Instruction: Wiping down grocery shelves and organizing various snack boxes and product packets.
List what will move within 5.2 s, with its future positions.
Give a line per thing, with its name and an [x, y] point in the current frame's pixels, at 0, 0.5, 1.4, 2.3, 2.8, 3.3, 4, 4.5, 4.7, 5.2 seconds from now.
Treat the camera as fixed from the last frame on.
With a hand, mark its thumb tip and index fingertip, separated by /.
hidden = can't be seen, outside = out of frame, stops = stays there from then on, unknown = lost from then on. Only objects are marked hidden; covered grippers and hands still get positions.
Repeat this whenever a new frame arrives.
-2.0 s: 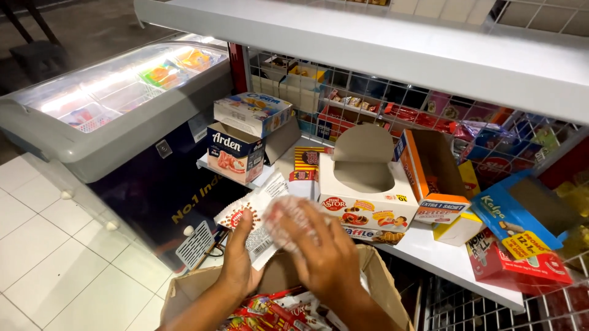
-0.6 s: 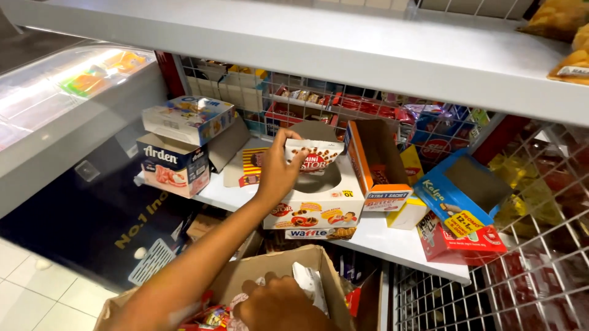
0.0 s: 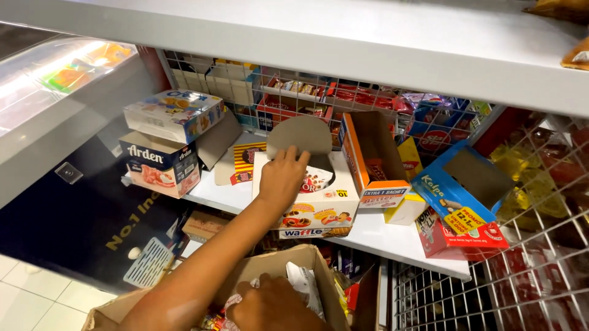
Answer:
red-and-white checked cloth: [235, 303] [257, 276] [302, 222] [201, 264] [208, 244] [221, 240] [188, 303] [172, 305] [236, 237] [225, 240]
white Mini Astor packet: hidden hidden hidden [194, 296] [165, 279] [154, 280] [167, 251] [176, 245] [191, 261] [203, 268]
left hand: [298, 175]/[299, 162] [297, 195]/[299, 182] [264, 264]/[256, 261] [178, 263]/[209, 249] [120, 263]/[157, 216] [103, 281]/[149, 219] [147, 261]/[148, 212] [114, 261]/[161, 224] [136, 262]/[185, 240] [161, 267]/[198, 244]
right hand: [245, 320]/[254, 310] [245, 324]/[251, 314] [303, 238]/[298, 223] [210, 289]/[189, 264] [219, 272]/[201, 242] [229, 259]/[207, 232] outside/[160, 307] outside/[136, 323] [240, 261]/[222, 228] [235, 267]/[210, 234]

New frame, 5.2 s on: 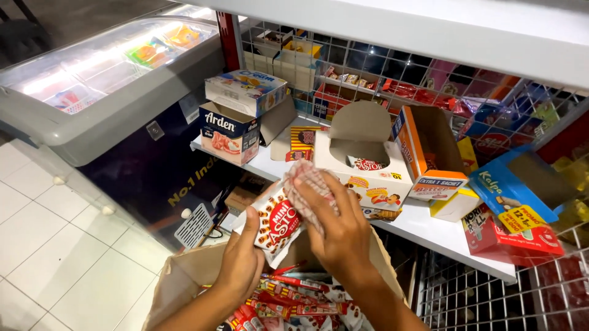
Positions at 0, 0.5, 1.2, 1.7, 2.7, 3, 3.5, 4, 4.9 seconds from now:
red-and-white checked cloth: [310, 191] [322, 227] [295, 201] [319, 231] [336, 217] [337, 212] [330, 209] [330, 206] [378, 180]
white Mini Astor packet: [277, 219] [262, 206] [262, 219] [254, 200] [371, 152] [372, 155] [374, 152] [376, 160] hidden
left hand: [247, 210]/[272, 200] [216, 191]/[255, 181] [244, 199]/[267, 180] [228, 188]/[238, 173] [371, 155]/[354, 134] [360, 164]/[357, 139] [368, 157]/[363, 147] [359, 177]/[359, 175] [346, 269]/[329, 275]
right hand: [313, 217]/[302, 183] [319, 200]/[318, 180] [296, 232]/[285, 202] [301, 232]/[296, 206] [327, 223]/[332, 213] [325, 235]/[330, 228] [320, 235]/[322, 219] [318, 228]/[323, 215] [366, 178]/[383, 157]

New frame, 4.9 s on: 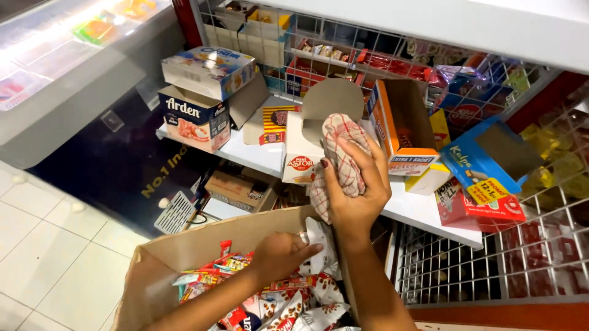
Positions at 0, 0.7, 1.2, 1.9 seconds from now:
red-and-white checked cloth: [341, 164] [231, 220] [227, 216] [274, 191]
white Mini Astor packet: [315, 245] [228, 187] [230, 192] [231, 193]
left hand: [320, 250]/[304, 257] [209, 205]/[217, 187] [209, 214]/[219, 194] [192, 198]/[238, 185]
right hand: [329, 161]/[345, 140] [247, 242]/[217, 221] [244, 229]/[222, 208] [261, 209]/[266, 189]

